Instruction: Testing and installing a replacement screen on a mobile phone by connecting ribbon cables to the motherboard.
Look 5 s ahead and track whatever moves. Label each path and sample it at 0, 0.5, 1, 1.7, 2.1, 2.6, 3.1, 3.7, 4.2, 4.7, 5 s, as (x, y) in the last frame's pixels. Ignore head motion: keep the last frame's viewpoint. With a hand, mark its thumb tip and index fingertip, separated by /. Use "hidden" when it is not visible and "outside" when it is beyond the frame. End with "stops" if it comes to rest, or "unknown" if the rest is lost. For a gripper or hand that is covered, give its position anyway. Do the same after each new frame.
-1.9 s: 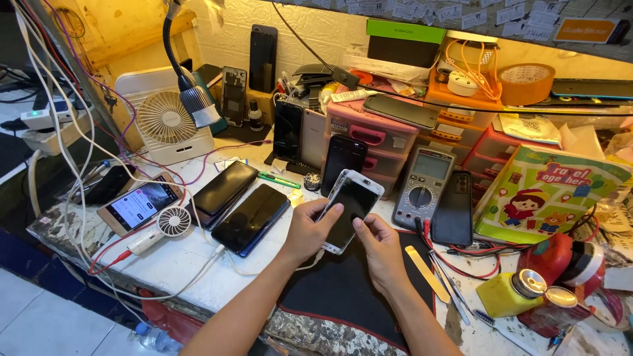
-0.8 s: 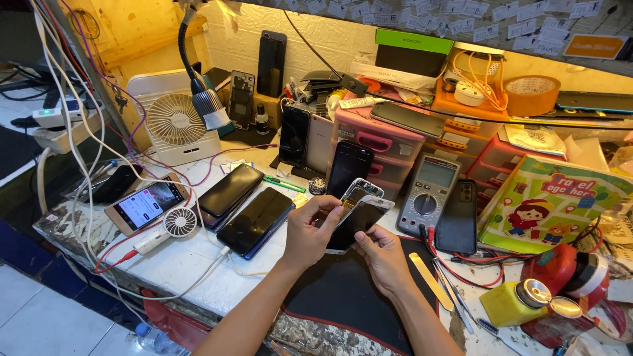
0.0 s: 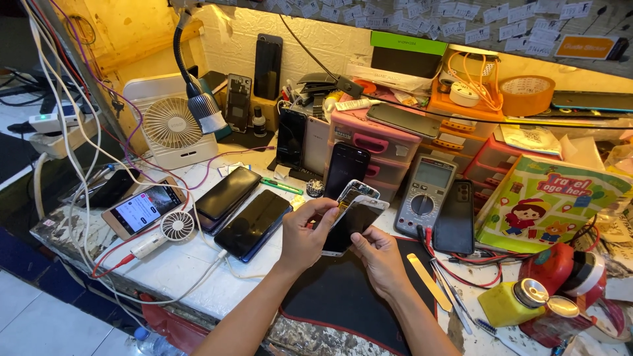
opened phone body: (345, 214) (345, 215) (344, 214) (343, 215) (343, 215) (343, 215) (343, 215) (343, 215) (345, 222) (340, 234) (338, 230)
left hand: (336, 211)/(338, 206) (336, 211)/(338, 206) (335, 211)/(337, 205) (334, 211)/(336, 206) (334, 212)/(335, 207) (333, 212)/(335, 206) (335, 211)/(337, 206) (334, 210)/(337, 205) (338, 216)/(347, 216) (338, 222)/(341, 222) (334, 216)/(339, 216)

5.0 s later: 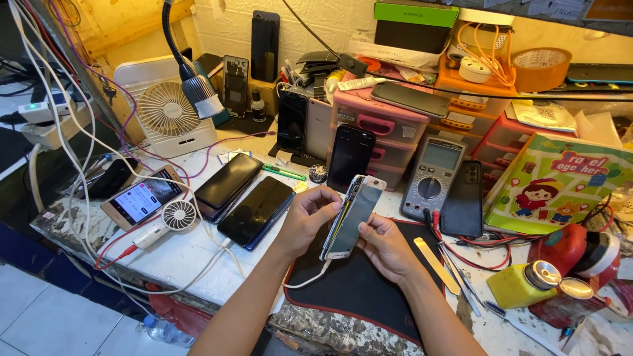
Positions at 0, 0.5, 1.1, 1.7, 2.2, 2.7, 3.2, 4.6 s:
white-framed phone screen: (354, 218) (358, 205) (360, 203) (361, 206) (361, 210) (370, 222) (373, 229) (372, 229)
opened phone body: (343, 217) (351, 202) (355, 201) (358, 205) (358, 208) (366, 219) stops
left hand: (339, 202)/(344, 202) (331, 188)/(340, 199) (340, 196)/(348, 204) (342, 196)/(349, 207) (343, 199)/(349, 209) (355, 211)/(361, 218) stops
right hand: (355, 218)/(354, 226) (363, 214)/(358, 214) (364, 213)/(359, 212) (364, 212)/(360, 218) (387, 201)/(389, 200) (392, 201)/(391, 204) (383, 204)/(387, 205) (383, 202)/(387, 201)

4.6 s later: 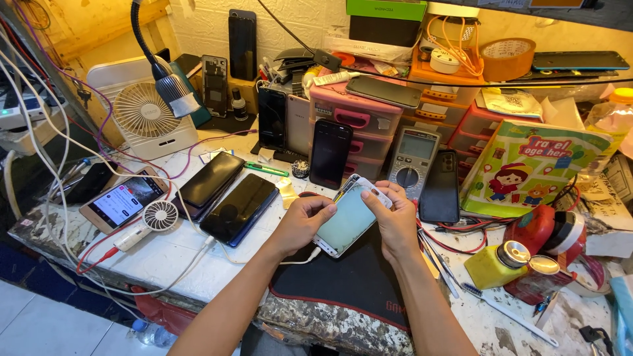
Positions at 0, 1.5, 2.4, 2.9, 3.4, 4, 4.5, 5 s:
white-framed phone screen: (350, 219) (349, 217) (341, 205) (307, 206) (302, 209) (299, 221) (300, 224) (344, 228)
opened phone body: (344, 213) (343, 211) (338, 207) (289, 195) (282, 198) (281, 210) (283, 212) (341, 229)
left hand: (336, 206)/(343, 210) (335, 205)/(342, 208) (323, 196)/(330, 206) (295, 191)/(297, 197) (291, 191)/(294, 207) (297, 196)/(290, 217) (293, 196)/(296, 219) (332, 210)/(335, 223)
right hand: (359, 192)/(364, 191) (363, 190)/(368, 194) (390, 182)/(375, 181) (382, 186)/(369, 187) (382, 187)/(368, 188) (378, 188)/(365, 190) (375, 190)/(361, 192) (388, 190)/(371, 192)

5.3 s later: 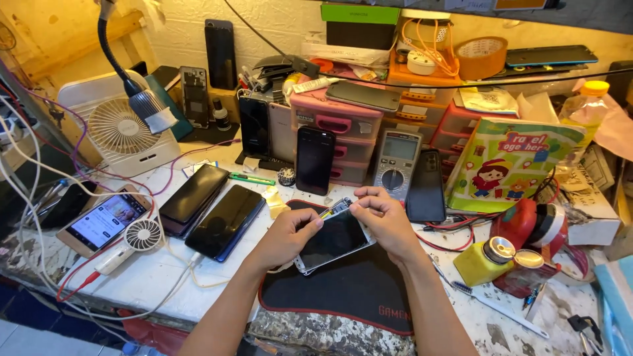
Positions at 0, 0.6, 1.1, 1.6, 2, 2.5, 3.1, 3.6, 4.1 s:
white-framed phone screen: (333, 241) (331, 225) (331, 228) (328, 209) (323, 205) (321, 211) stops
opened phone body: (330, 236) (324, 216) (324, 217) (318, 203) (311, 198) stops
left hand: (318, 219)/(323, 233) (316, 210)/(319, 223) (320, 214)/(323, 225) (305, 200)/(313, 214) (300, 200)/(309, 211) (299, 200)/(301, 199) (300, 200)/(301, 193) stops
right hand: (350, 208)/(347, 213) (343, 206)/(344, 198) (344, 201)/(345, 202) (339, 210)/(356, 177) (323, 209)/(322, 195) (329, 215)/(324, 200) stops

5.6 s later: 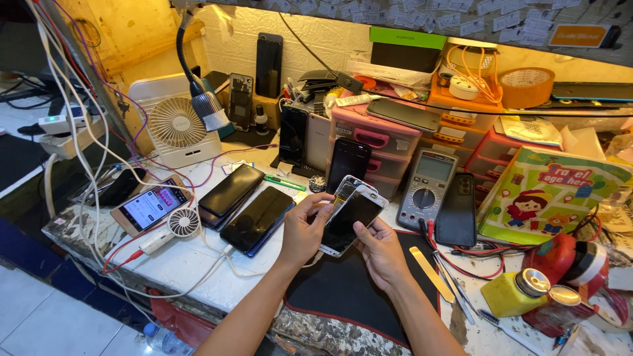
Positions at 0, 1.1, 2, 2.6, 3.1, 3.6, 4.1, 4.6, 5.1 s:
opened phone body: (341, 210) (342, 209) (346, 211) (345, 212) (336, 218) (334, 219) (336, 217) (332, 224) (331, 227)
left hand: (332, 205)/(335, 197) (329, 205)/(333, 204) (345, 214)/(341, 213) (345, 215)/(344, 220) (336, 201)/(338, 201) (333, 199)/(336, 207) (330, 198)/(341, 199) (326, 208)/(328, 207) (325, 210)/(326, 210)

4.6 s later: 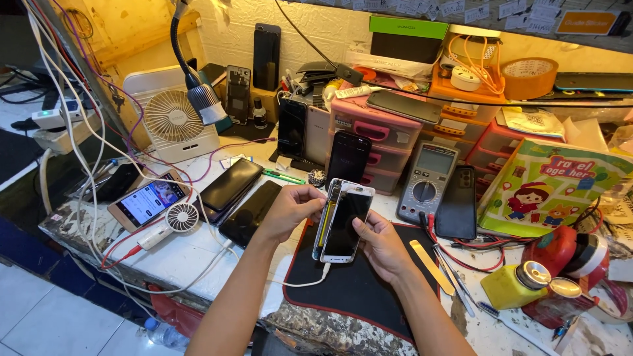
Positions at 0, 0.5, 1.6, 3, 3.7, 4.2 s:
white-framed phone screen: (346, 222) (345, 225) (349, 221) (350, 214) (351, 236) (351, 247)
opened phone body: (331, 219) (331, 221) (335, 216) (347, 213) (349, 237) (348, 243)
left hand: (325, 202)/(328, 201) (325, 205)/(326, 204) (323, 199)/(330, 204) (345, 213)/(348, 217) (341, 227)/(342, 233) (351, 240)/(351, 244)
right hand: (352, 218)/(347, 209) (350, 220)/(345, 212) (354, 216)/(349, 210) (356, 214)/(355, 204) (395, 202)/(379, 200) (367, 215)/(368, 218)

